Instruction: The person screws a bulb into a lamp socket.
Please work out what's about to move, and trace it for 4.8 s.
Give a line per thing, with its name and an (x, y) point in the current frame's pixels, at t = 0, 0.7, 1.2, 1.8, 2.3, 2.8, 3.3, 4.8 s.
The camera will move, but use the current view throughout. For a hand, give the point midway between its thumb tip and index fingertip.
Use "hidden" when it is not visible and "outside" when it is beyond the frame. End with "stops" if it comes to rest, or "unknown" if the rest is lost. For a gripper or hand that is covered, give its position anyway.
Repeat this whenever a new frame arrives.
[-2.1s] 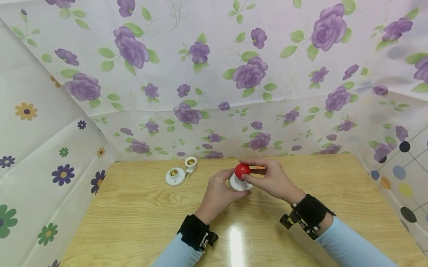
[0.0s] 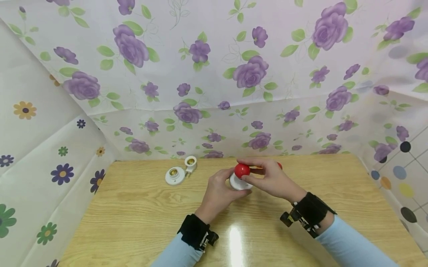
right hand: (237, 170) (237, 168) (238, 168) (238, 170) (238, 169) (239, 169) (239, 169) (242, 181)

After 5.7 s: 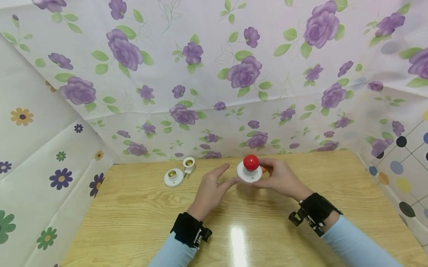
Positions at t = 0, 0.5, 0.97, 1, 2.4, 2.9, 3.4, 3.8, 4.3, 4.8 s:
red light bulb: (251, 162) (285, 143) (303, 147) (304, 148) (303, 154) stops
white lamp socket with wide round base: (249, 173) (280, 151) (296, 156) (297, 156) (299, 162) stops
left hand: (231, 170) (217, 168) (211, 170) (211, 170) (213, 174) (210, 172) (193, 163) (189, 161) (191, 163) (193, 164)
right hand: (248, 172) (278, 153) (295, 157) (295, 157) (295, 165) (296, 164) (301, 150) (285, 150) (274, 160) (272, 163)

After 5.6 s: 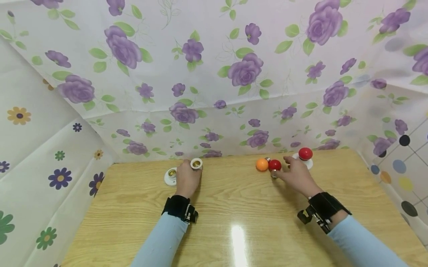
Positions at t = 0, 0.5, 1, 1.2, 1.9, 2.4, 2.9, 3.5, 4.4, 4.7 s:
small white plug-in lamp socket: (196, 165) (198, 166) (207, 168) (211, 169) (214, 172) (217, 174) (221, 176) (228, 176) (233, 179) (233, 181)
red light bulb: (275, 166) (275, 166) (275, 165) (275, 165) (277, 164) (283, 157) (280, 152) (258, 152) (241, 171) (240, 172)
left hand: (196, 166) (197, 170) (207, 172) (210, 172) (213, 176) (216, 178) (220, 180) (227, 181) (234, 182) (234, 183)
right hand: (274, 164) (273, 162) (269, 163) (269, 163) (270, 163) (275, 157) (272, 151) (251, 152) (235, 171) (234, 172)

